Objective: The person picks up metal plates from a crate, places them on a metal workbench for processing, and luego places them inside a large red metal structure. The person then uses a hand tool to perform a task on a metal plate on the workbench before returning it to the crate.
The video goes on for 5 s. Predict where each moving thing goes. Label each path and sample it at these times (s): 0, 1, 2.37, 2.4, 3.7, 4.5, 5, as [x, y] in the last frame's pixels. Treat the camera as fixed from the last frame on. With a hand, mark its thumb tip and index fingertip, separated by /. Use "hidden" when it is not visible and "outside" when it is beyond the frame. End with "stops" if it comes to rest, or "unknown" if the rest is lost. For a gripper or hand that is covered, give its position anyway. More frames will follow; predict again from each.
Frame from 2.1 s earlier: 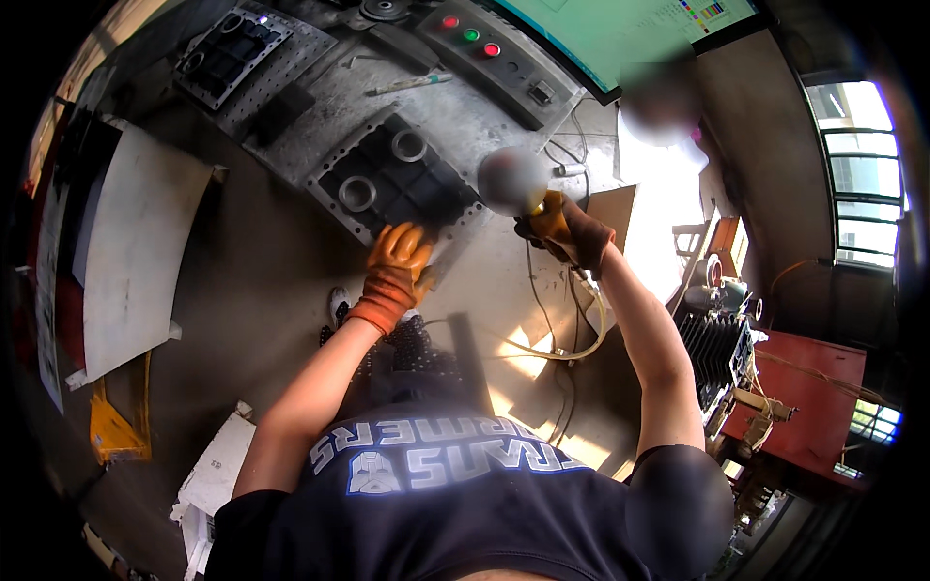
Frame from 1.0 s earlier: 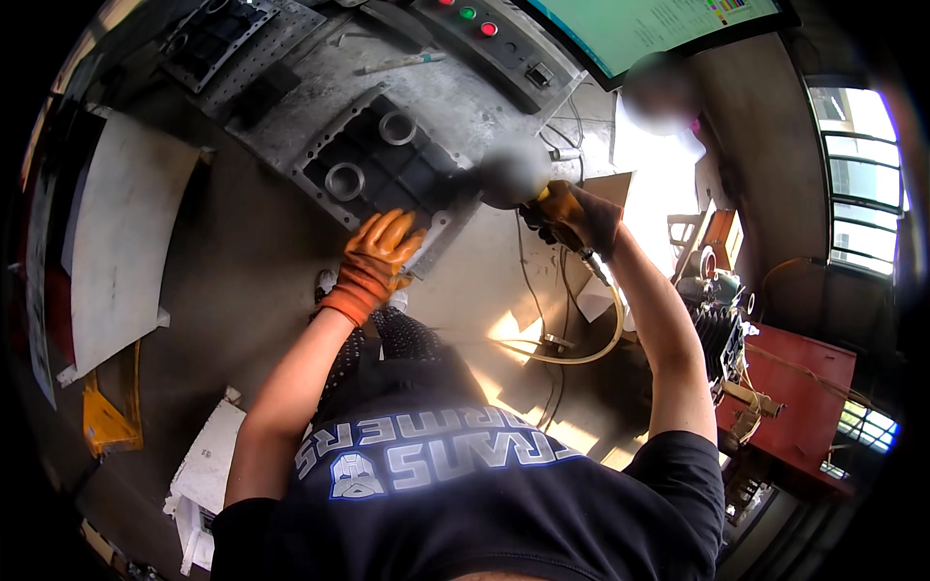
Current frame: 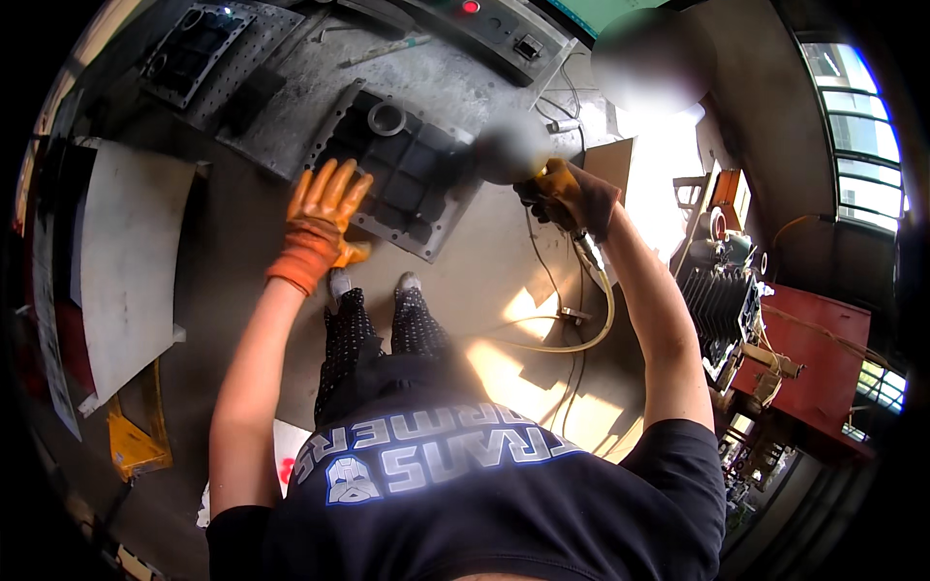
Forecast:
yellow pneumatic angle grinder: [538, 171] [534, 151] [535, 228] [538, 236] [530, 218] [515, 227] [532, 205]
left hand: [365, 246]/[375, 178] [351, 233]/[373, 168] [368, 248]/[372, 187] [372, 248]/[374, 187] [372, 265]/[369, 205] stops
right hand: [526, 185]/[525, 193] [525, 162]/[525, 173] [532, 244]/[523, 238] [535, 250]/[524, 243] [524, 241]/[512, 235] [515, 234]/[500, 239] [538, 221]/[517, 219]

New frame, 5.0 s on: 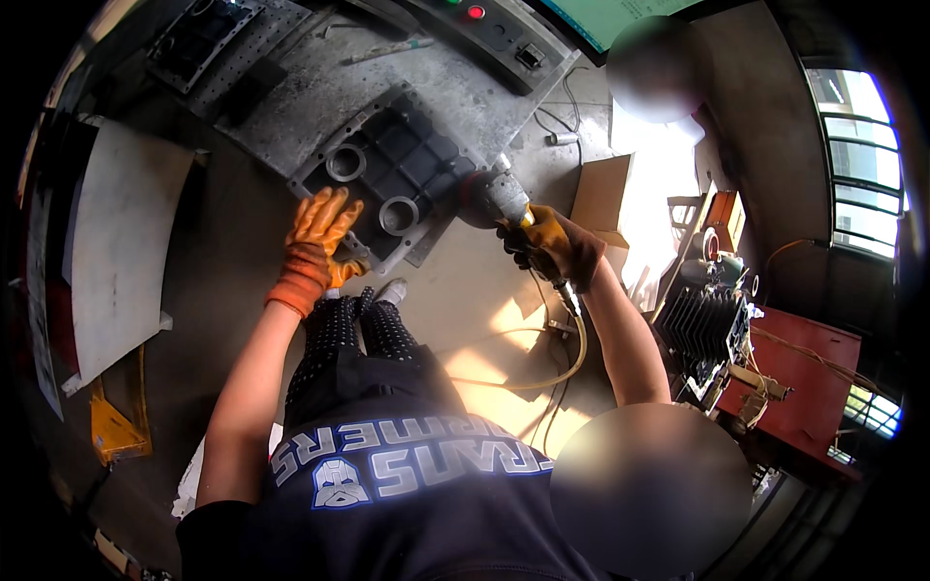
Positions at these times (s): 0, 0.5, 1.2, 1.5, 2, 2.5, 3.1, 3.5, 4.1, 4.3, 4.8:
yellow pneumatic angle grinder: [523, 215] [512, 221] [491, 264] [527, 226] [532, 222] [529, 208] [530, 203] [519, 204] [484, 261] [485, 260] [470, 288]
left hand: [361, 264]/[359, 202] [360, 262]/[360, 203] [345, 247]/[353, 199] [345, 246]/[354, 198] [348, 247]/[354, 198] [350, 247]/[353, 198] [352, 248]/[355, 199] [351, 249]/[354, 199] [273, 255]/[266, 220] [251, 299]/[242, 270] [246, 333]/[236, 309]
right hand: [528, 231]/[508, 228] [527, 220]/[499, 232] [484, 275]/[483, 274] [517, 255]/[510, 241] [527, 229]/[512, 231] [515, 228]/[505, 224] [517, 216]/[508, 216] [508, 222]/[499, 214] [480, 289]/[470, 272] [476, 287]/[469, 275] [464, 296]/[451, 294]

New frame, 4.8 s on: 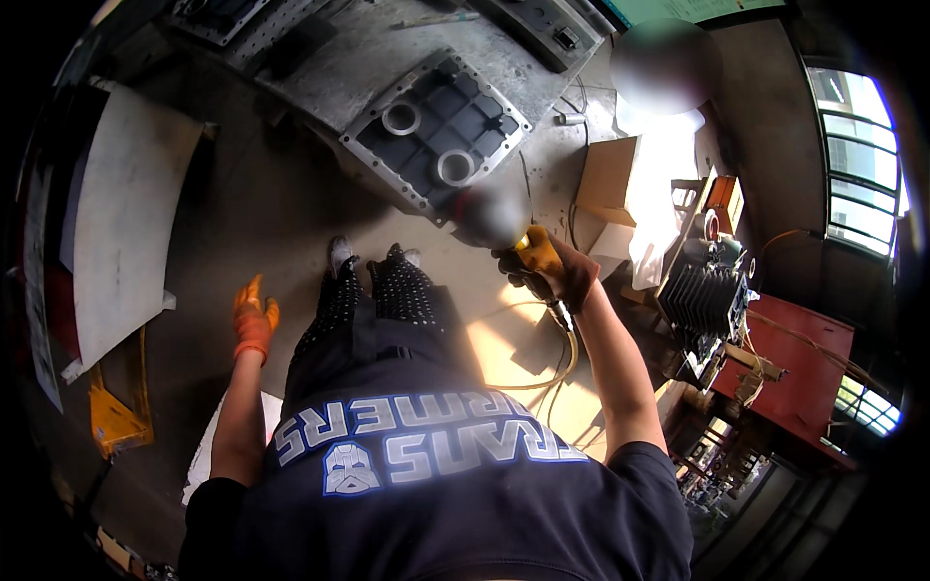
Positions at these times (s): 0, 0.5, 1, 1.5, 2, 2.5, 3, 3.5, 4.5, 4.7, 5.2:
yellow pneumatic angle grinder: [519, 241] [483, 251] [469, 233] [433, 196] [426, 175] [441, 192] [458, 233] [459, 267] [506, 257] [521, 242] [578, 251]
left hand: [269, 300]/[259, 274] [263, 295]/[253, 271] [258, 305]/[246, 283] [254, 311]/[241, 290] [255, 311]/[243, 291] [258, 309]/[246, 289] [258, 295]/[249, 273] [260, 287]/[253, 263] [310, 229]/[310, 198] [353, 211]/[360, 178] [446, 191]/[477, 179]
right hand: [514, 247]/[498, 247] [467, 271]/[467, 267] [443, 250]/[448, 252] [407, 220]/[409, 216] [402, 211]/[392, 190] [421, 210]/[415, 208] [427, 247]/[430, 251] [441, 290]/[436, 273] [503, 263]/[489, 259] [518, 249]/[508, 248] [567, 255]/[567, 245]

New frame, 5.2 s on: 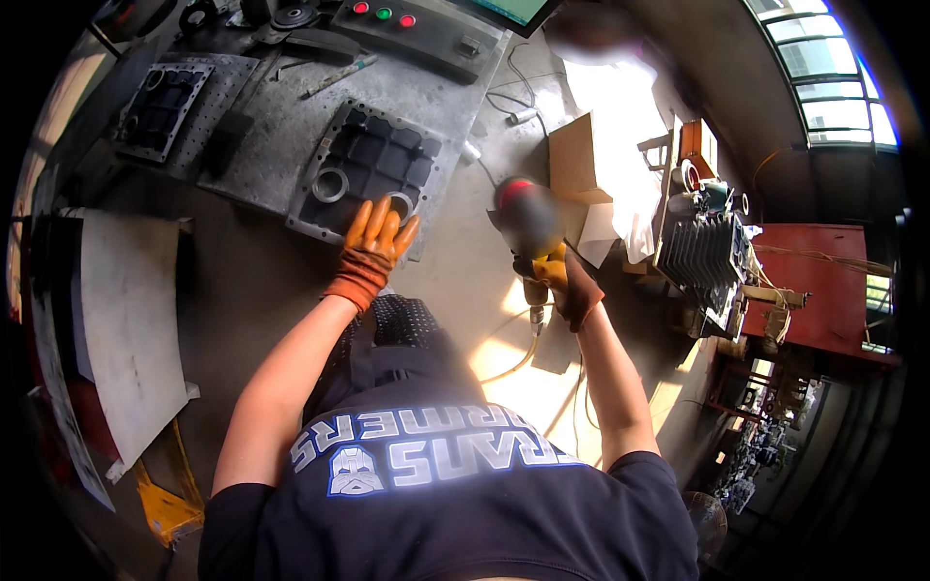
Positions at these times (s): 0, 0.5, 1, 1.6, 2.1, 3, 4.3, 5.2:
yellow pneumatic angle grinder: [541, 254] [491, 139] [423, 92] [419, 93] [430, 97] stops
ribbed metal plate with two round ports: [372, 177] [352, 208] [366, 186] [365, 177] [365, 177] [365, 177] hidden hidden
ribbed metal plate with two round ports: [161, 110] [161, 110] [161, 110] [161, 110] [161, 110] [173, 95] [364, 184] [345, 171]
left hand: [394, 236]/[419, 216] [377, 264]/[388, 246] [403, 250]/[422, 232] [244, 298]/[233, 280] [124, 159]/[121, 146] [131, 130]/[140, 125] [295, 181]/[294, 182] [92, 302]/[91, 295]
right hand: [524, 264]/[523, 253] [484, 161]/[480, 145] [418, 110]/[422, 91] [432, 109]/[435, 98] [186, 130]/[195, 131] [180, 100]/[191, 101] [432, 222]/[432, 221] [111, 226]/[110, 212]

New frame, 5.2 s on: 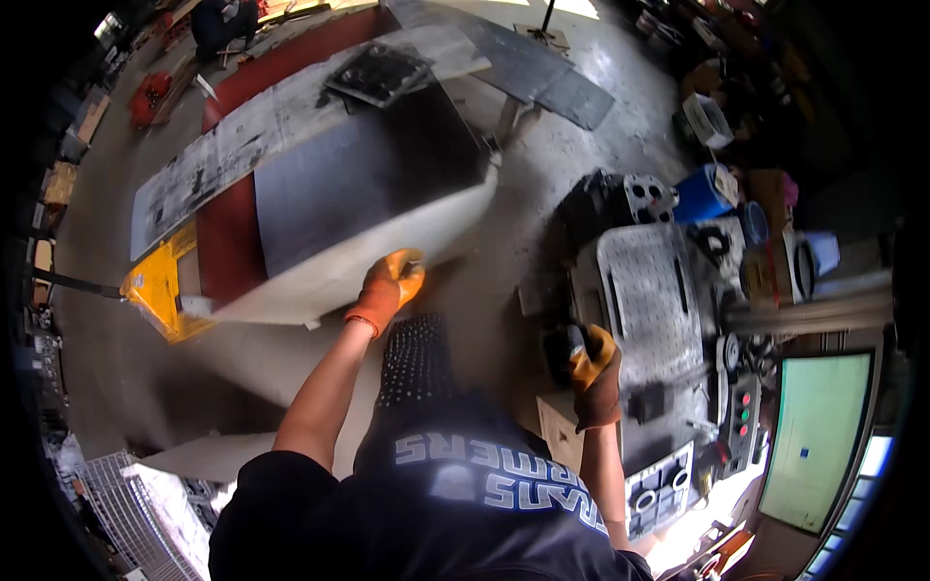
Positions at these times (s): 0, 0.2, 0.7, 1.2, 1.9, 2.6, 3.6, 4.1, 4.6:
ribbed metal plate with two round ports: [379, 73] [379, 73] [383, 83] [383, 83] [555, 153] [654, 290] [643, 289] stops
left hand: [419, 269]/[420, 255] [375, 153]/[375, 151] [354, 91]/[331, 80] [360, 91]/[334, 89] [506, 140]/[494, 144] [628, 236]/[621, 240] [605, 238]/[604, 232] stops
right hand: [577, 349]/[584, 332] [501, 268]/[502, 256] [459, 262]/[456, 258] [424, 125]/[425, 127] [570, 235]/[564, 235] [622, 362]/[627, 369] [630, 353]/[628, 362] stops

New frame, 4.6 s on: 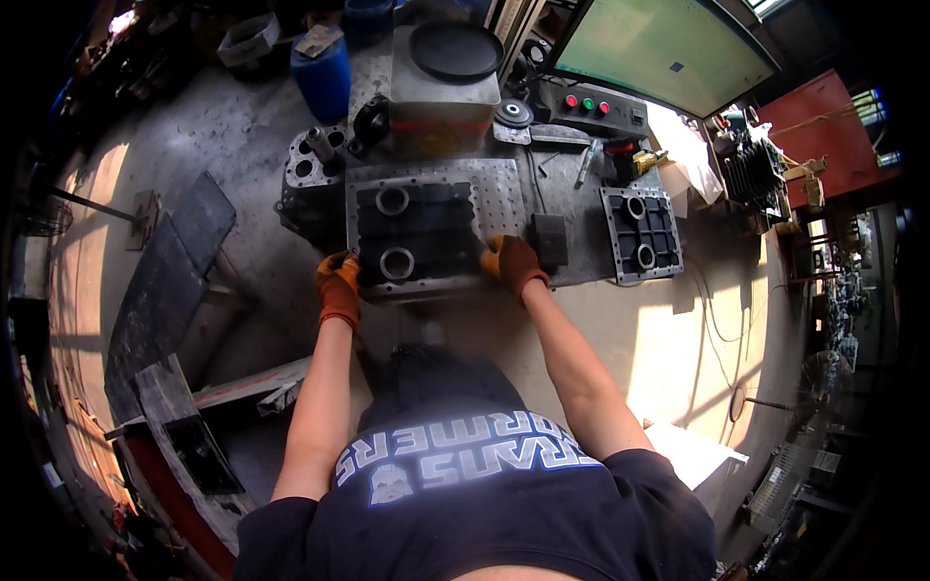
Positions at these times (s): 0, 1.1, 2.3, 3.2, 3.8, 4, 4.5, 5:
ribbed metal plate with two round ports: [641, 232] [641, 232] [649, 239] [693, 231] [708, 222] [699, 221] [706, 215] [743, 267]
left hand: [353, 255]/[348, 251] [315, 316]/[307, 306] [596, 261]/[582, 262] [641, 246]/[641, 255] [643, 233]/[646, 244] [635, 236]/[636, 250] [661, 246]/[652, 256] [685, 229]/[678, 226]
right hand: [484, 252]/[490, 247] [555, 278]/[561, 266] [636, 302]/[637, 298] [707, 256]/[699, 246] [697, 241]/[694, 230] [713, 243]/[696, 234] [670, 262]/[674, 236] [738, 294]/[741, 285]

